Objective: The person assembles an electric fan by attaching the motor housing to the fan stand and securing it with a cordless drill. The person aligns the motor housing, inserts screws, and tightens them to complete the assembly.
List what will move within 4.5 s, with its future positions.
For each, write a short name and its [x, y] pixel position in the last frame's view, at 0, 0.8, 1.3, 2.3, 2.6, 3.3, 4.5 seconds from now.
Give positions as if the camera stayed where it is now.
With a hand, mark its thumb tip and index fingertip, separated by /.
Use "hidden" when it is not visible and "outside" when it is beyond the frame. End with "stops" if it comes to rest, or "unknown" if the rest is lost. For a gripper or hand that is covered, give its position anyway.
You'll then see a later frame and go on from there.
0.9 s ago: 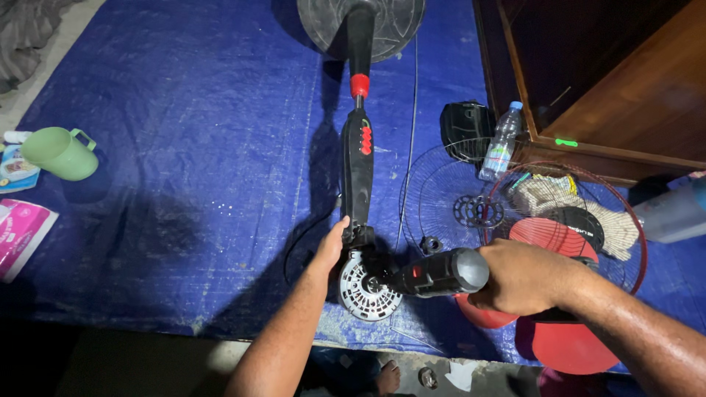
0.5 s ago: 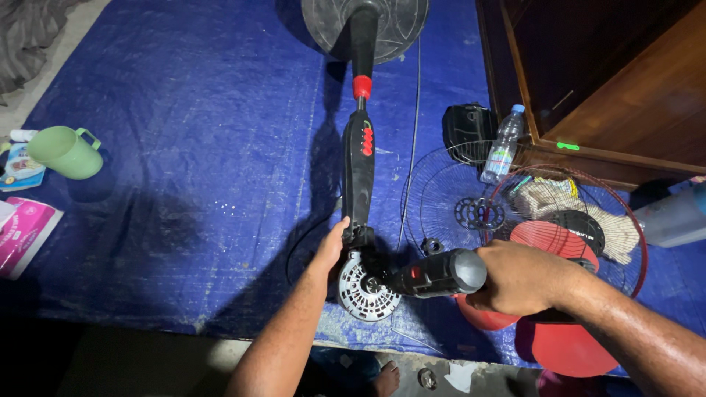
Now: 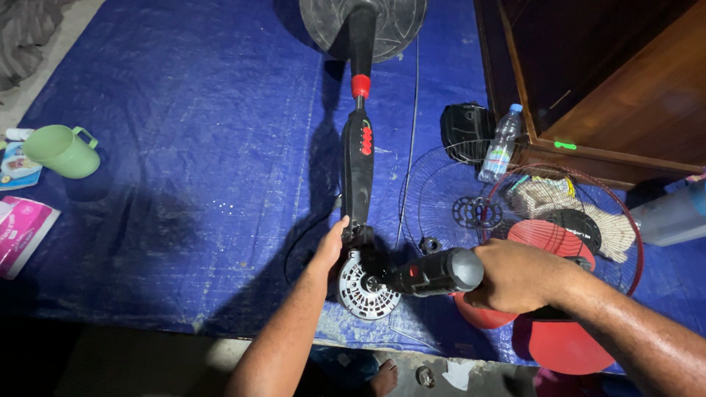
black cordless drill: [439, 273] [440, 272] [442, 278] [392, 298] [402, 297] [402, 297] hidden
left hand: [346, 217]/[360, 226] [345, 218]/[360, 226] [343, 218]/[359, 226] [328, 222]/[344, 237] [334, 224]/[349, 238] [340, 223]/[355, 234] [345, 218]/[355, 230]
right hand: [472, 300]/[459, 283] [464, 299]/[461, 284] [473, 303]/[464, 291] [399, 321]/[399, 283] [411, 286]/[414, 282] [415, 270]/[411, 269] [355, 295]/[350, 286]

